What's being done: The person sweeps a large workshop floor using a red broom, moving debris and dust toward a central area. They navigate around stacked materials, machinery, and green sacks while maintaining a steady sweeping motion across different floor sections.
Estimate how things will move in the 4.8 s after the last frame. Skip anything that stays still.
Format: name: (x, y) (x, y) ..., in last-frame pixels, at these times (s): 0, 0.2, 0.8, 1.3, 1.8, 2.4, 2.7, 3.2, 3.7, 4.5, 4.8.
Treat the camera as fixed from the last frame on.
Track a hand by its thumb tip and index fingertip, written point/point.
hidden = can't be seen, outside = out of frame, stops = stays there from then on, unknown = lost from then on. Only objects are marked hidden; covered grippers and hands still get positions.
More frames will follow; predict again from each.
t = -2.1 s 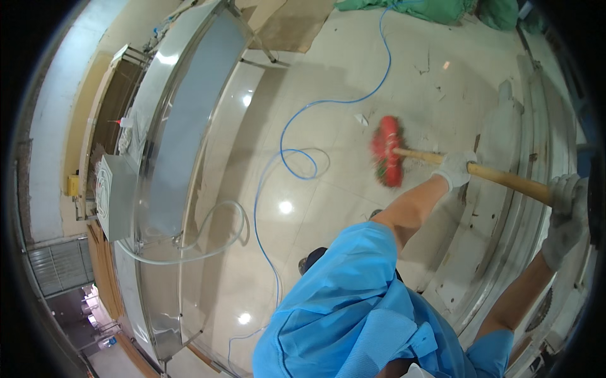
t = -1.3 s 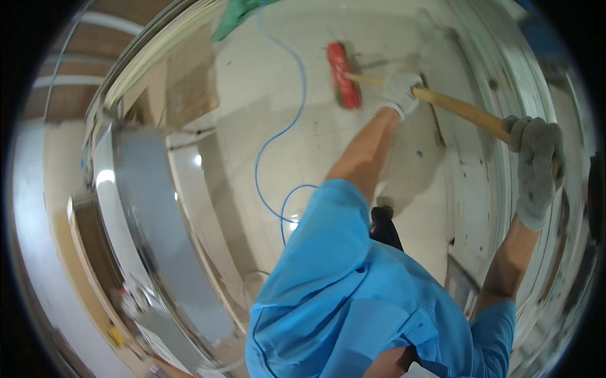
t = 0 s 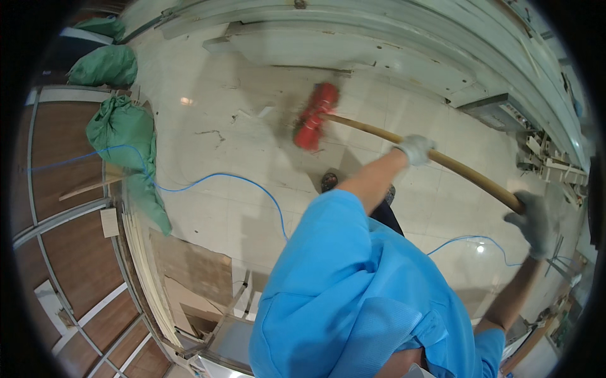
red broom with bamboo handle: (386, 135) (324, 121) (355, 169) (354, 108) (303, 60) (227, 55) (237, 78) (165, 73) (149, 73) (124, 128) (118, 90)
left hand: (426, 160)/(431, 151) (365, 142)/(372, 137) (403, 199)/(409, 193) (423, 145)/(433, 138) (354, 72)/(362, 66) (279, 59)/(282, 53) (304, 77)/(307, 76) (201, 33)/(196, 29) (167, 39)/(164, 38) (143, 106)/(144, 104) (131, 63)/(131, 62)
right hand: (509, 220)/(516, 203) (435, 204)/(449, 192) (486, 274)/(495, 255) (507, 217)/(514, 196) (423, 62)/(408, 37) (316, 63)/(308, 44) (347, 2)/outside unknown

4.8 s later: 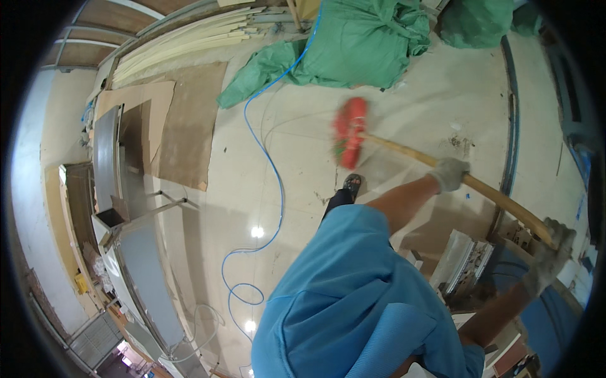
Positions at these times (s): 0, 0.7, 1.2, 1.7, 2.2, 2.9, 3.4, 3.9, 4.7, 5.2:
red broom with bamboo handle: (423, 158) (487, 120) (541, 119) (525, 86) (526, 59) (519, 146) (474, 171) (521, 142) (506, 205) (529, 193)
left hand: (459, 177)/(461, 175) (494, 139)/(498, 138) (542, 152)/(544, 154) (532, 119)/(533, 120) (522, 91)/(525, 93) (507, 168)/(506, 175) (441, 183)/(436, 187) (492, 149)/(490, 155) (505, 220)/(500, 228) (527, 218)/(527, 223)
right hand: (569, 233)/(559, 236) (586, 177)/(582, 183) unknown

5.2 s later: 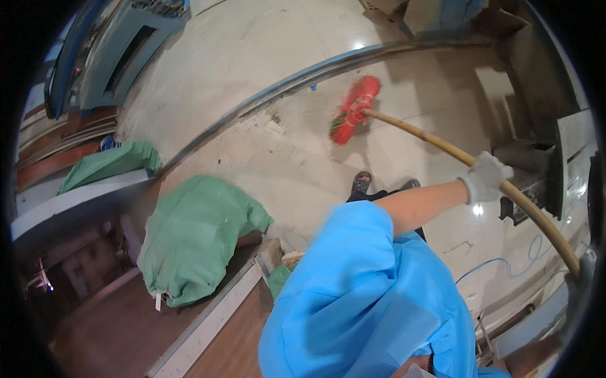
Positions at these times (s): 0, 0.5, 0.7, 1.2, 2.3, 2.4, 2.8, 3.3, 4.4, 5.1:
red broom with bamboo handle: (445, 146) (529, 145) (489, 97) (392, 55) (285, 118) (303, 116) (284, 139) (268, 132) (148, 180) (184, 156)
left hand: (500, 193)/(502, 182) (528, 156)/(527, 147) (533, 129)/(531, 120) (466, 45)/(454, 44) (349, 113)/(344, 105) (378, 113)/(373, 105) (336, 135)/(339, 135) (317, 111)/(318, 104) (167, 162)/(160, 160) (205, 139)/(204, 135)

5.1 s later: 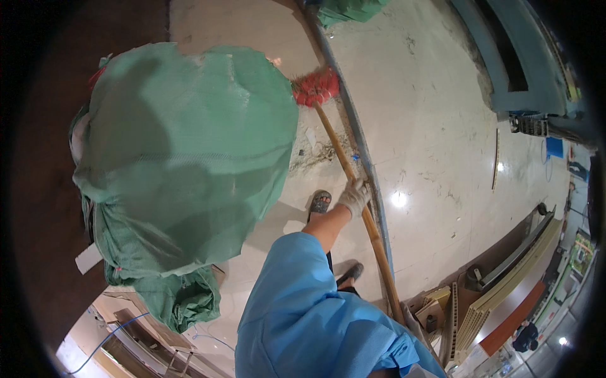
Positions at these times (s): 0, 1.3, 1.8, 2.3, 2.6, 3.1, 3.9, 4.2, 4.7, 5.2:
red broom with bamboo handle: (346, 165) (390, 272) (370, 290) (402, 308) (415, 314) (447, 290) (460, 306) (423, 360) (449, 319) (466, 285)
left hand: (359, 206)/(364, 197) (409, 287)/(412, 282) (375, 319)/(375, 317) (401, 342)/(405, 341) (400, 348)/(404, 343) (429, 309)/(434, 308) (438, 315)/(440, 318) outside (420, 323)/(421, 325) (441, 273)/(449, 273)
right hand: (398, 317)/(398, 301) (454, 368)/(462, 354) outside outside outside outside (421, 376)/(430, 374) outside outside (424, 343)/(424, 342)

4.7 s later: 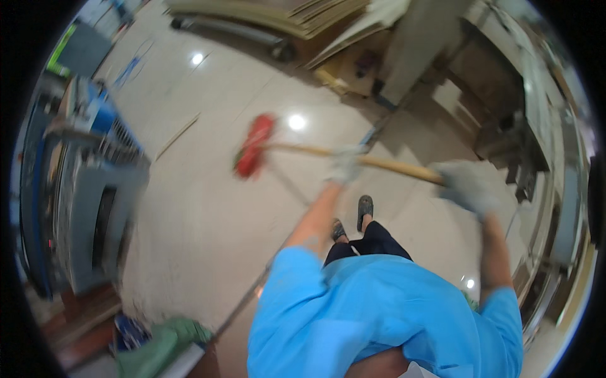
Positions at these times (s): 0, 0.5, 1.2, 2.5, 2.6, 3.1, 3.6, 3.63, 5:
red broom with bamboo handle: (322, 152) (262, 210) (502, 224) (552, 279) (556, 270) (558, 241) (582, 188) (581, 184) (568, 95)
left hand: (359, 165)/(362, 155) (286, 200)/(279, 191) (491, 243)/(493, 233) (533, 219)/(532, 216) (533, 215)/(532, 211) (549, 171)/(547, 168) (531, 150)/(530, 152) (531, 151)/(530, 153) (531, 87)/(530, 88)
right hand: (438, 191)/(438, 174) (366, 207)/(365, 205) (562, 298)/(559, 280) (571, 297)/(568, 299) (575, 279)/(572, 282) (570, 230)/(568, 233) unknown

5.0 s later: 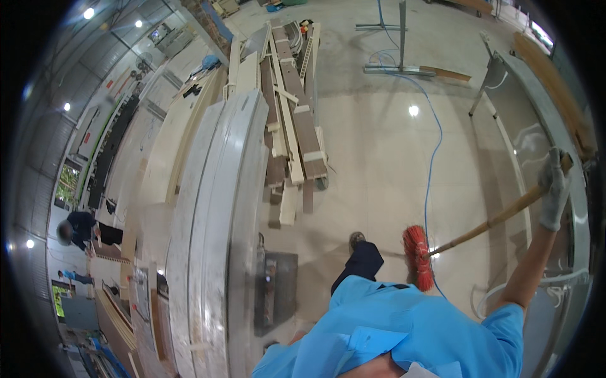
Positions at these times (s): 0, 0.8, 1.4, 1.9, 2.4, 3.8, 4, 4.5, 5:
red broom with bamboo handle: (492, 223) (432, 41) outside outside outside outside outside outside outside
left hand: (318, 317)/(318, 318) (327, 169)/(327, 173) (307, 64)/(307, 66) (314, 58)/(315, 60) (314, 25)/(315, 28) (296, 1)/(295, 3) (291, 4)/(290, 6) (276, 10)/(275, 13) outside
right hand: (552, 154)/(550, 155) (433, 12)/(439, 17) outside outside outside unknown

